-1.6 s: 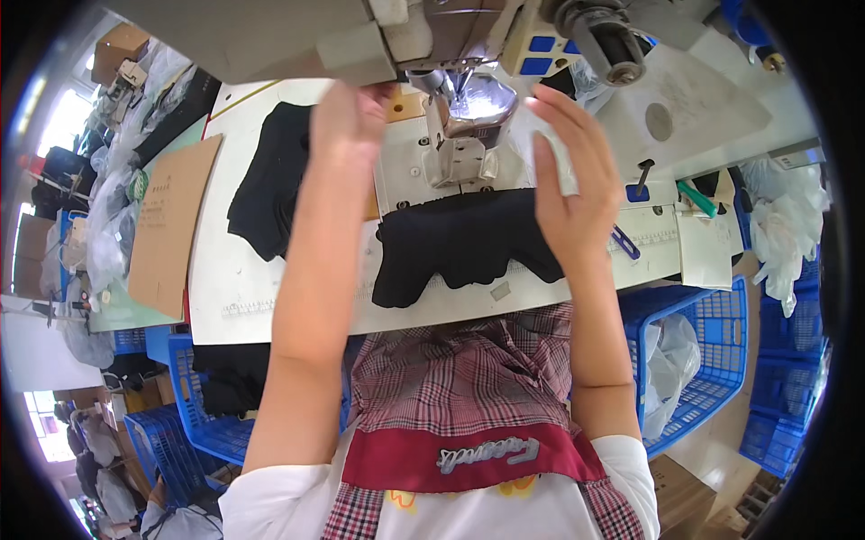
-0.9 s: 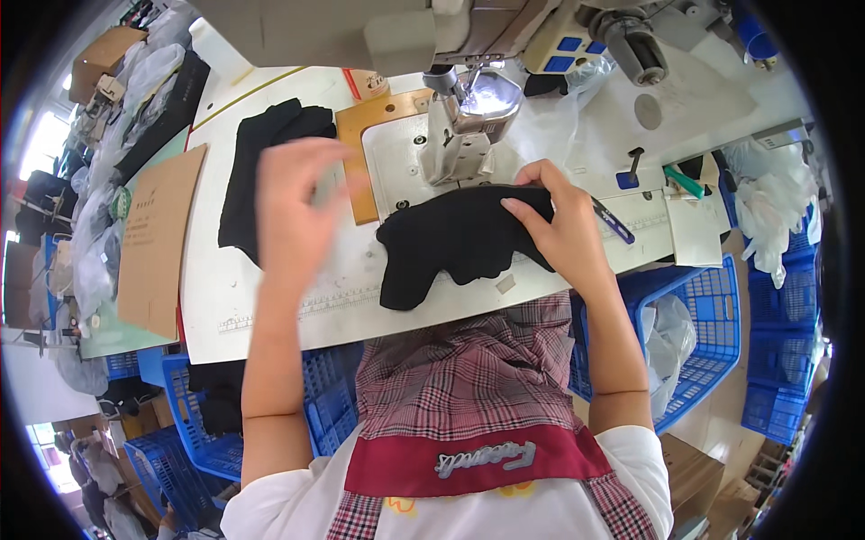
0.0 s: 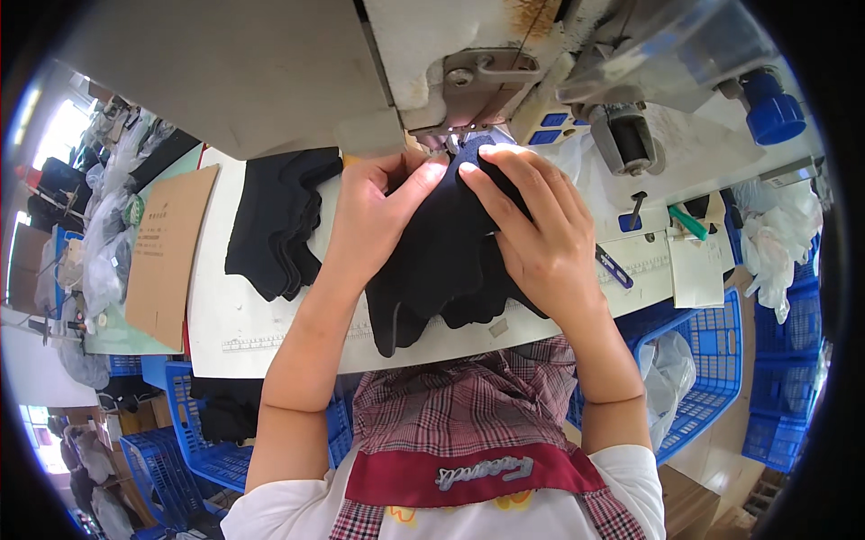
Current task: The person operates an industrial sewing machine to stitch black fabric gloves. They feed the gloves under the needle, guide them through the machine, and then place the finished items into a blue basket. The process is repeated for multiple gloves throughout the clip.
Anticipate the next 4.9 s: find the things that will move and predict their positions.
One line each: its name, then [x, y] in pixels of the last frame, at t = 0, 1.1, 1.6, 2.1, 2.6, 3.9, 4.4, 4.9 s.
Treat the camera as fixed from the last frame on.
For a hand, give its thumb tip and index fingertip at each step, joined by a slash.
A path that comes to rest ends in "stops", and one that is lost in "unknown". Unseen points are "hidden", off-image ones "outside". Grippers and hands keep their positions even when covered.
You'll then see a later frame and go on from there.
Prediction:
black fabric piece: [439, 243] [440, 242] [457, 248] [475, 236] [472, 194] [481, 147] [469, 145] [424, 158]
left hand: [437, 165]/[434, 179] [420, 185]/[423, 196] [432, 184]/[442, 184] [417, 235]/[441, 205] [406, 203]/[441, 164] [433, 170]/[430, 153] [425, 158]/[429, 143] [406, 185]/[418, 187]
right hand: [502, 220]/[479, 168] [491, 222]/[474, 173] [496, 239]/[475, 194] [502, 229]/[482, 184] [503, 238]/[478, 194] [488, 189]/[484, 159] [483, 170]/[489, 147] [482, 174]/[489, 150]

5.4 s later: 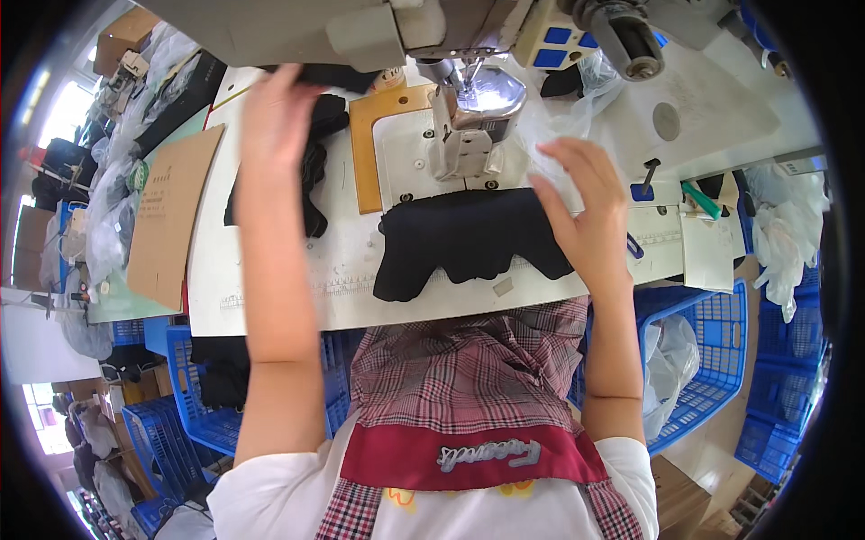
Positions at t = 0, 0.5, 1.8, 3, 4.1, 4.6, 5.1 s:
black fabric piece: [328, 77] [277, 150] stops
black fabric piece: [466, 234] [470, 233] [443, 184] [425, 181] [484, 177] [487, 143] [484, 117]
left hand: [299, 61]/[304, 57] [268, 140]/[250, 128] [452, 112]/[449, 117] [431, 135]/[430, 141] [404, 161]/[425, 118] [419, 159]/[454, 115] [419, 137]/[445, 88]
right hand: [536, 181]/[547, 149] [521, 227]/[540, 193] [511, 180]/[493, 117] [500, 168]/[488, 117] [517, 163]/[491, 119] [529, 212]/[509, 163] [505, 162]/[487, 114]

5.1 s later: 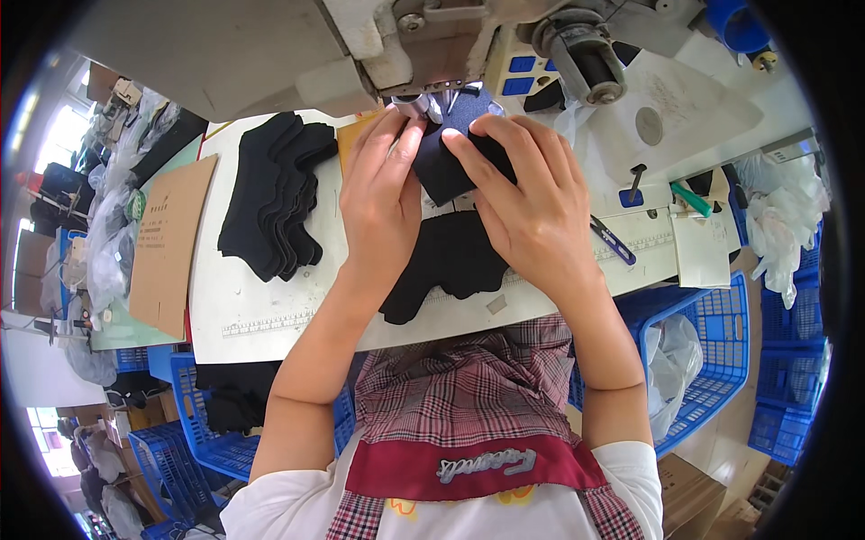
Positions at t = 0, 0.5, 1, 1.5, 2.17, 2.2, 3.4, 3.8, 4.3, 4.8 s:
black fabric piece: [457, 146] [462, 122] [459, 116] [446, 108] [435, 112] [425, 120] [265, 184] stops
black fabric piece: [453, 256] [453, 256] [453, 256] [453, 256] [453, 256] [453, 256] [460, 248] [482, 254] [476, 288] [452, 280]
left hand: [400, 164]/[421, 116] [411, 154]/[417, 123] [422, 147]/[419, 125] [413, 142]/[415, 119] [415, 135]/[410, 124] [413, 141]/[407, 128] [237, 177]/[229, 176] [356, 225]/[339, 198] [436, 239]/[421, 234] [429, 229]/[416, 228]
right hand: [485, 184]/[463, 139] [478, 180]/[463, 138] [484, 171]/[471, 132] [478, 142]/[475, 116] [474, 138]/[474, 116] [474, 138]/[475, 117] [493, 241]/[518, 205] [487, 226]/[492, 194] [499, 240]/[505, 195] [487, 303]/[488, 217]

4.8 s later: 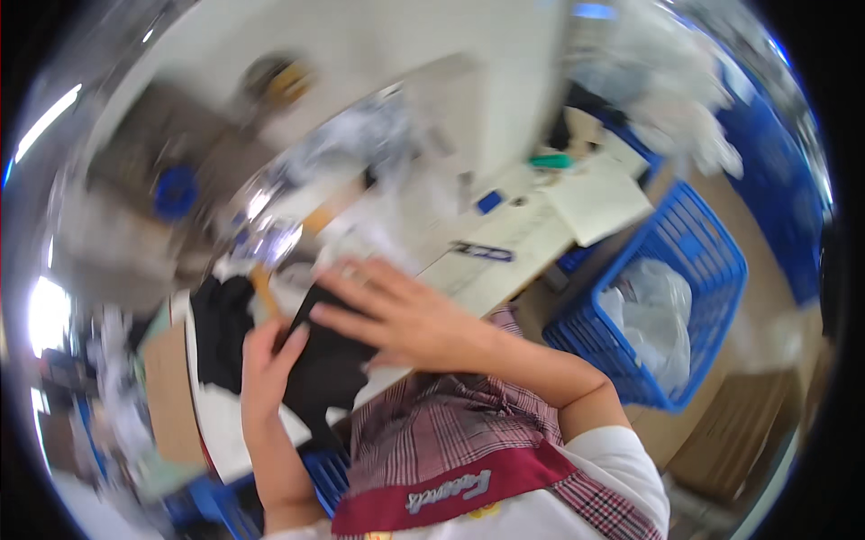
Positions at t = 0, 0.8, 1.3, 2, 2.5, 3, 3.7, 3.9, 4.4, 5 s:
black fabric piece: [324, 362] [276, 332] [273, 330] [265, 334] [272, 326] [283, 322] [268, 298] [264, 290] [258, 280] [246, 262]
left hand: [302, 332]/[299, 334] [269, 273]/[283, 282] [271, 271]/[282, 278] [269, 296]/[275, 286] [262, 280]/[275, 276] [268, 288]/[274, 279] [271, 312]/[267, 282] [272, 302]/[263, 273] [271, 289]/[261, 265] [272, 274]/[262, 269]
right hand: [376, 364]/[316, 310] [324, 281]/[284, 261] [323, 282]/[284, 259] [321, 289]/[285, 266] [330, 280]/[282, 260] [332, 294]/[292, 280] [347, 306]/[299, 285] [329, 292]/[285, 275] [314, 278]/[282, 261] [309, 273]/[284, 255]

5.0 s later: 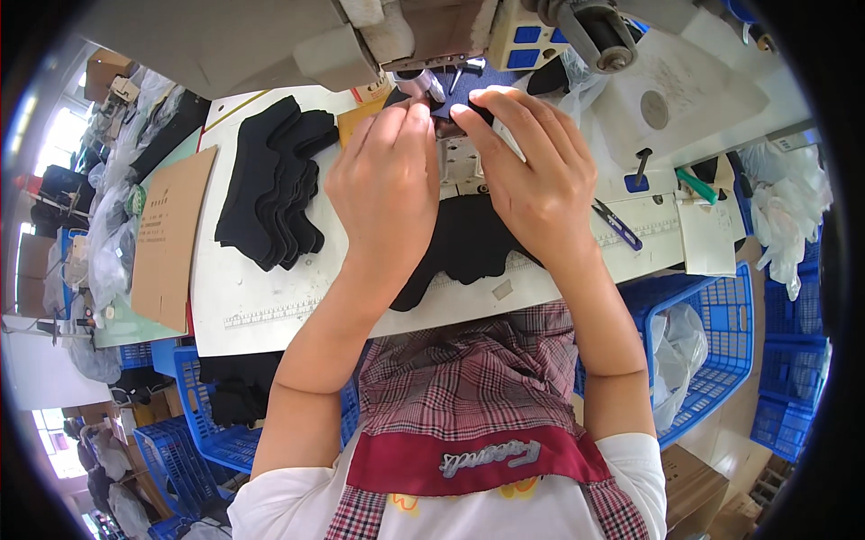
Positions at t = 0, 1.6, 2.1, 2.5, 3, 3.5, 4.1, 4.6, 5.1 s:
black fabric piece: [462, 89] hidden [267, 178] [256, 173] stops
black fabric piece: [466, 240] [466, 240] [459, 236] [453, 234] [431, 202] [427, 195] [408, 201] [437, 201] [463, 189]
left hand: [427, 125]/[419, 112] [312, 63]/[320, 59] [235, 159]/[224, 159] [453, 185]/[447, 177] [431, 121]/[430, 143] [427, 115]/[432, 129] [410, 140]/[414, 147] [422, 133]/[433, 135] [388, 146]/[396, 138]
right hand: [485, 149]/[476, 111] [539, 162]/[545, 130] [519, 215]/[535, 186] [503, 177]/[500, 148] [502, 181]/[475, 124] [494, 164]/[474, 117] [489, 172]/[469, 122] [495, 178]/[468, 128] [492, 175]/[467, 137]

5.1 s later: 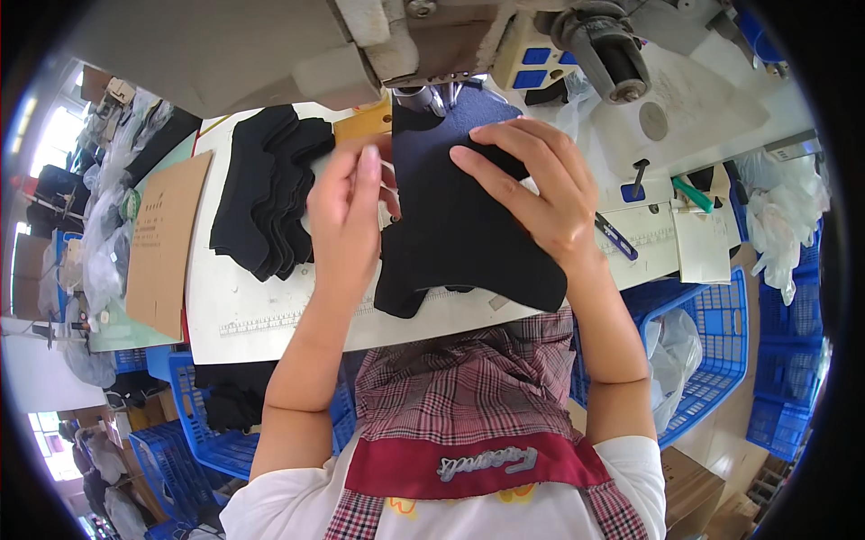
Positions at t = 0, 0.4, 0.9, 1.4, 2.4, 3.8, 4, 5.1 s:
black fabric piece: [462, 202] [466, 184] [459, 155] [461, 132] [451, 100] [276, 128] [265, 171] [254, 187]
black fabric piece: [400, 290] [400, 290] [400, 290] [400, 290] [400, 290] [400, 290] [453, 251] [435, 206]
left hand: [387, 157]/[395, 149] [399, 192]/[428, 160] [392, 169]/[426, 130] [413, 152]/[425, 119] [420, 137]/[416, 116] [228, 91]/[223, 87] [221, 161]/[215, 154] [431, 139]/[432, 155]
right hand: [491, 188]/[467, 150] [501, 205]/[485, 152] [497, 195]/[470, 146] [489, 177]/[471, 130] [481, 138]/[479, 111] [523, 217]/[535, 182] [513, 234]/[535, 195] [505, 192]/[473, 134]

